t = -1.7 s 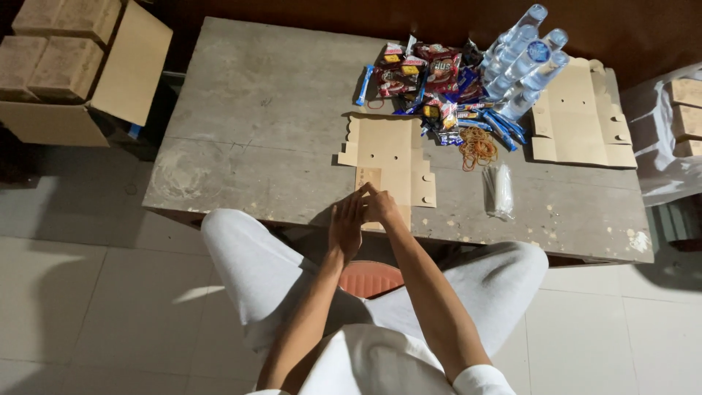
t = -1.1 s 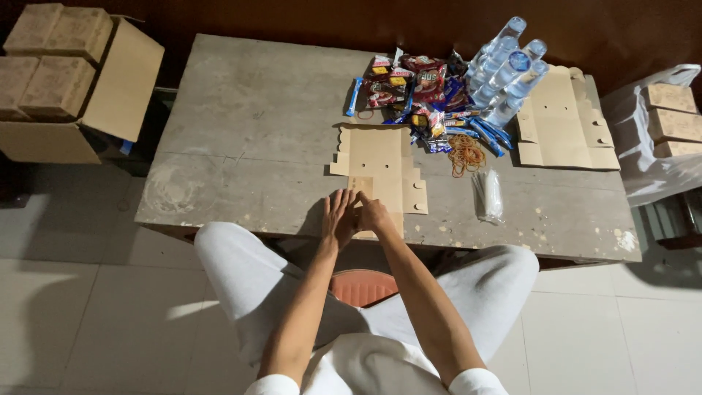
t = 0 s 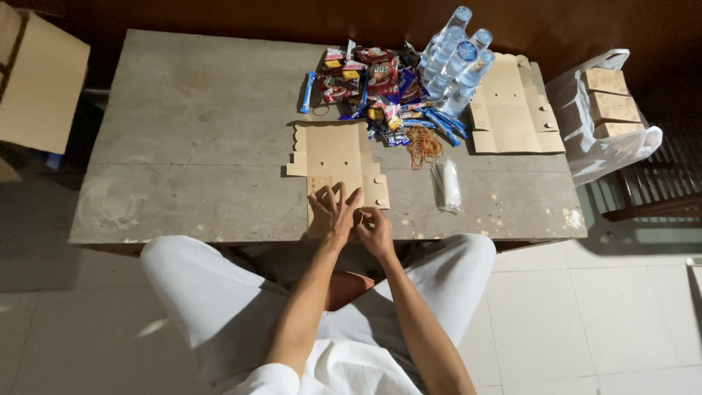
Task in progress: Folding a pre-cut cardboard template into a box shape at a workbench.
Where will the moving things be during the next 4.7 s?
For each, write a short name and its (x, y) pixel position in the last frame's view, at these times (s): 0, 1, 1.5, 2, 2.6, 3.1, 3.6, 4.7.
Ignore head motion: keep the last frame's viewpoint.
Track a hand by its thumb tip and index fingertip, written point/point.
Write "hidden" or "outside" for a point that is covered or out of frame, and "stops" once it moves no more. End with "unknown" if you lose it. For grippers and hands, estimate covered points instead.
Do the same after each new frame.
left hand: (347, 213)/(361, 192) (365, 207)/(364, 190) (361, 210)/(363, 192) (350, 208)/(350, 179) (344, 207)/(358, 183) (348, 206)/(352, 189) stops
right hand: (360, 225)/(362, 210) (381, 205)/(388, 196) (384, 197)/(387, 190) (369, 208)/(363, 200) (366, 211)/(360, 199) (365, 207)/(363, 203) (360, 200)/(359, 196) (357, 191)/(361, 179)

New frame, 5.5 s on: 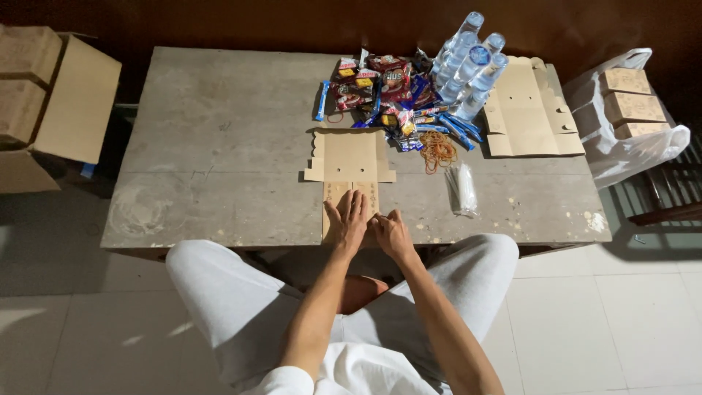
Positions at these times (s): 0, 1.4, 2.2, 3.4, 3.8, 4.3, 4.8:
left hand: (363, 213)/(364, 197) (368, 224)/(361, 208) (360, 262)/(355, 263) (314, 213)/(323, 200) (328, 222)/(324, 200) (325, 216)/(324, 196) (326, 201)/(324, 186)
right hand: (371, 220)/(373, 217) (343, 207)/(346, 191) (335, 214)/(332, 191) (331, 210)/(329, 189) (334, 214)/(344, 177) (335, 214)/(334, 191) (340, 213)/(334, 190)

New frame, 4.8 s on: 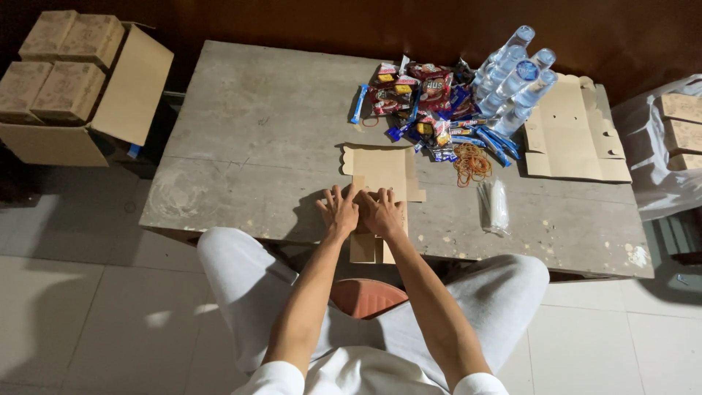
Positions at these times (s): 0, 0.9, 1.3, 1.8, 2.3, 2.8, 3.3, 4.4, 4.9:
left hand: (353, 204)/(352, 189) (354, 206)/(353, 187) (351, 221)/(354, 203) (355, 206)/(353, 189) (370, 202)/(370, 193) (377, 226)/(395, 185) (384, 218)/(397, 193) (386, 214)/(396, 200) (387, 208)/(387, 182)
right hand: (365, 217)/(362, 194) (372, 216)/(363, 192) (361, 217)/(364, 194) (365, 218)/(364, 193) (369, 216)/(370, 192) (395, 199)/(396, 182) (410, 204)/(410, 192) (408, 206)/(406, 196) (404, 209)/(402, 194)

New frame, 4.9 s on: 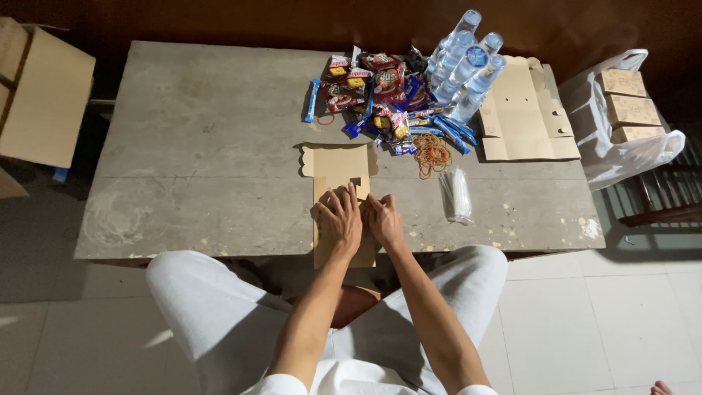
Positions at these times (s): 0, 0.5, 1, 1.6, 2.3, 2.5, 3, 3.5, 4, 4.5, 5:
brown die-cut cardboard box template: (342, 204) (344, 203) (343, 202) (343, 205) (346, 205) (345, 205) (344, 205) (343, 205) (332, 213) (344, 209) (363, 208)
left hand: (354, 212)/(351, 185) (347, 215)/(363, 189) (342, 208)/(346, 193) (371, 215)/(357, 193) (346, 216)/(365, 192) (348, 223)/(364, 193) (336, 207)/(345, 192) (349, 214)/(343, 208) (348, 206)/(333, 199) (320, 234)/(318, 231) (312, 255)/(314, 247)
right hand: (371, 210)/(368, 195) (372, 210)/(367, 194) (370, 206)/(367, 185) (369, 199)/(367, 180) (370, 216)/(367, 204) (369, 218)/(367, 201) (369, 204)/(366, 185) (362, 202)/(362, 182) (375, 223)/(378, 209) (352, 254)/(349, 231) (376, 240)/(375, 226)

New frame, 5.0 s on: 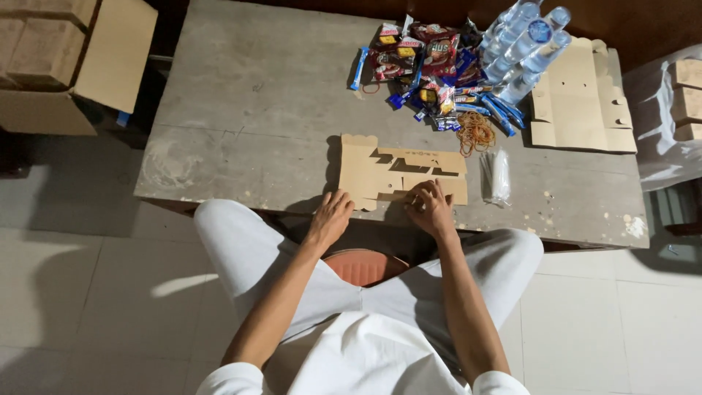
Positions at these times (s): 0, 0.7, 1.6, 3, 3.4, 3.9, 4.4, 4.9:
left hand: (346, 215)/(349, 207) (349, 211)/(349, 205) (343, 198)/(341, 198) (360, 201)/(345, 195) (349, 198)/(345, 194) (340, 198)/(345, 192) stops
right hand: (409, 208)/(411, 194) (375, 213)/(377, 205) (375, 200)/(378, 199) (371, 202)/(372, 195) (372, 201)/(372, 195) (358, 201)/(372, 196) (357, 202)/(376, 195) (374, 199)/(372, 194)

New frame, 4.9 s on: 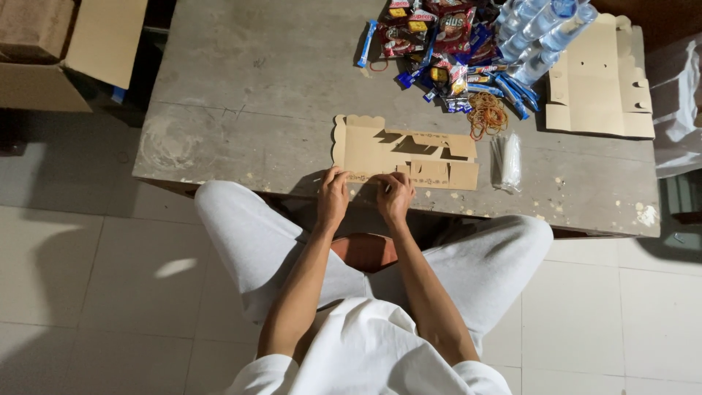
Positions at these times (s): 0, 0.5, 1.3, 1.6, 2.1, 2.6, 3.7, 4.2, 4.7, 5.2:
left hand: (344, 182)/(348, 175) (335, 185)/(338, 181) (335, 187)/(339, 181) (336, 183)/(337, 175) (341, 182)/(337, 172) (339, 182)/(338, 182) (348, 181)/(347, 157) (356, 160)/(360, 129) stops
right hand: (379, 183)/(376, 177) (372, 186)/(376, 179) (348, 190)/(352, 181) (350, 190)/(353, 182) (353, 194)/(352, 180) (352, 191)/(353, 181) (366, 180)/(365, 170) (363, 189)/(364, 123) (365, 185)/(363, 122) (363, 182)/(364, 128)

